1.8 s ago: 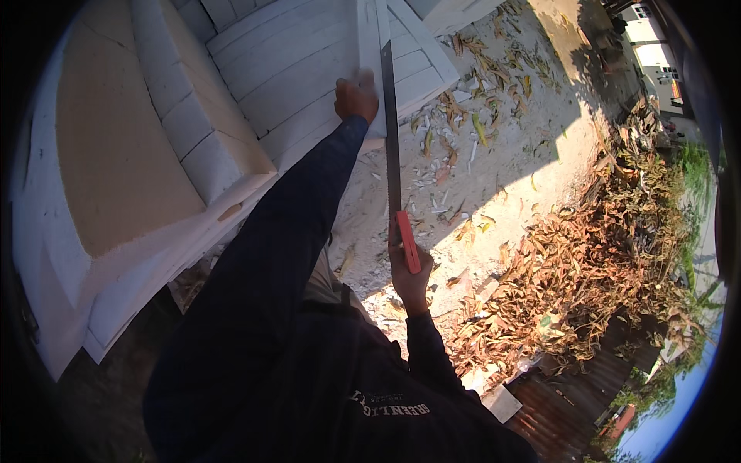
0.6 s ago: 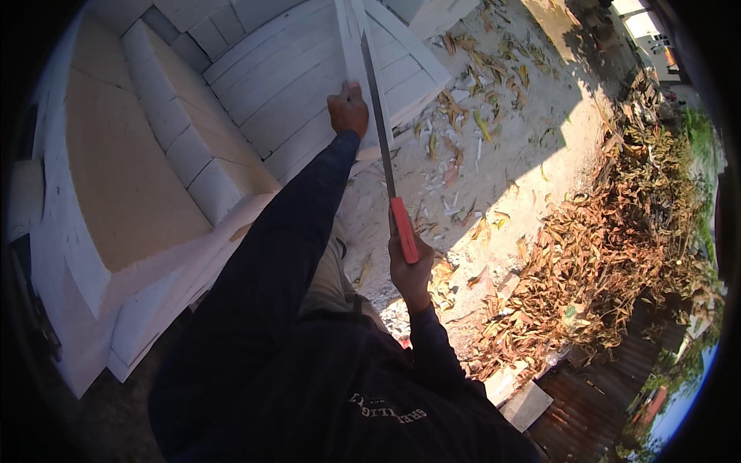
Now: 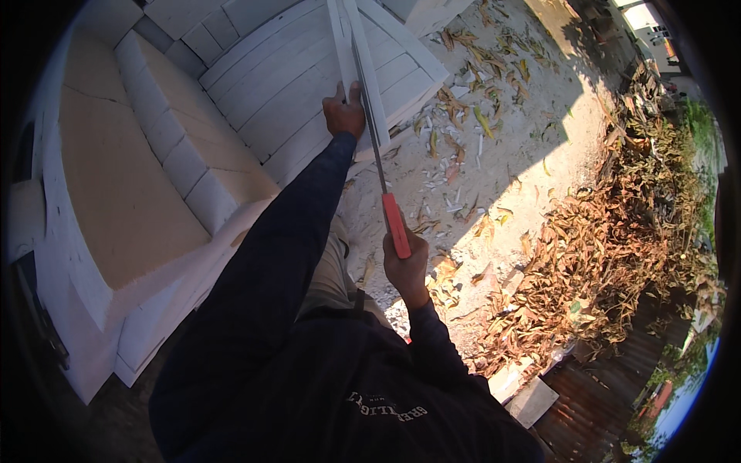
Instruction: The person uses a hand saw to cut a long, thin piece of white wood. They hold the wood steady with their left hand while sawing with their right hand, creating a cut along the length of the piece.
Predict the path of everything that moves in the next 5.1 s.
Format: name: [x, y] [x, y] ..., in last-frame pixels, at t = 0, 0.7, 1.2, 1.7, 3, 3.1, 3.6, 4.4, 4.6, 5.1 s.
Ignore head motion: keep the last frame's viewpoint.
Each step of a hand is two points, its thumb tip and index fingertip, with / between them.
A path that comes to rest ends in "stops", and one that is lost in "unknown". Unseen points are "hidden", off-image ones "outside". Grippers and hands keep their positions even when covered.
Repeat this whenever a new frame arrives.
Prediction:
hand saw with red handle: [377, 150] [377, 153] [373, 157] [375, 150] [371, 135] [373, 143] [368, 116] [368, 99] [367, 102] [367, 126]
right hand: [389, 234]/[391, 218] [389, 238]/[393, 207] [386, 241]/[389, 217] [387, 230]/[387, 234] [386, 217]/[386, 222] [387, 221]/[388, 226] [385, 198]/[384, 201] [387, 184]/[386, 173] [383, 184]/[382, 178] [383, 196]/[384, 199]

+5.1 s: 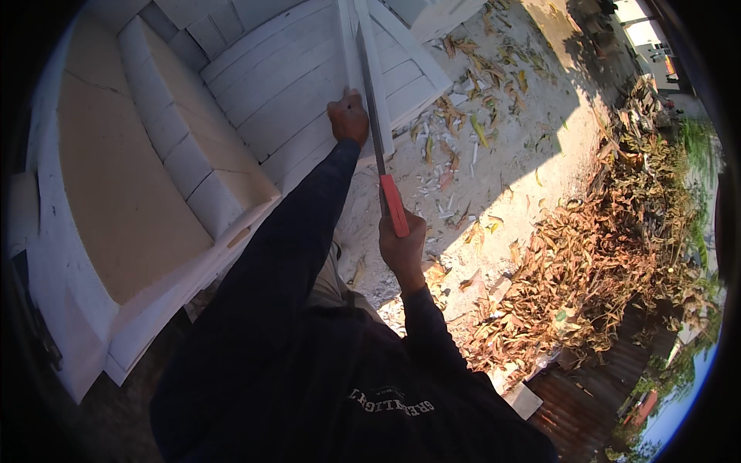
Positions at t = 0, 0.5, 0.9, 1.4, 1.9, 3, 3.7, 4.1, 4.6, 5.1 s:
hand saw with red handle: [376, 133] [380, 146] [382, 153] [379, 141] [381, 112] [379, 157] [381, 124] [382, 118] [379, 105] [376, 130]
right hand: [388, 204]/[387, 208] [387, 218]/[388, 225] [387, 226]/[386, 232] [387, 214]/[386, 219] [387, 188]/[388, 196] [387, 227]/[386, 230] [388, 202]/[391, 213] [387, 201]/[389, 210] [389, 179]/[389, 186] [386, 209]/[387, 207]

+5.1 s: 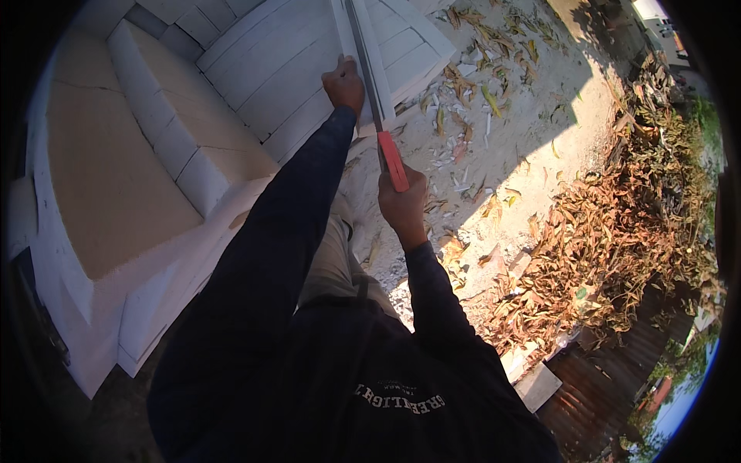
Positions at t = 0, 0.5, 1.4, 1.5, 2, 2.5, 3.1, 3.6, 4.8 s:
hand saw with red handle: [372, 95] [376, 131] [376, 112] [377, 112] [374, 112] [394, 90] [410, 106] [471, 161] [413, 204]
left hand: [353, 58]/[346, 58] [348, 58]/[343, 56] [351, 57]/[345, 57] [350, 57]/[343, 57] [349, 58]/[343, 56] [352, 59]/[345, 60] [361, 67]/[341, 59] [372, 120]/[370, 90] [357, 113]/[352, 105]
right hand: [389, 177]/[390, 175] [390, 210]/[393, 194] [391, 191]/[392, 199] [393, 194]/[393, 198] [383, 196]/[392, 171] [404, 175]/[403, 172] [423, 199]/[424, 195] [464, 247]/[464, 236] [425, 290]/[424, 290]

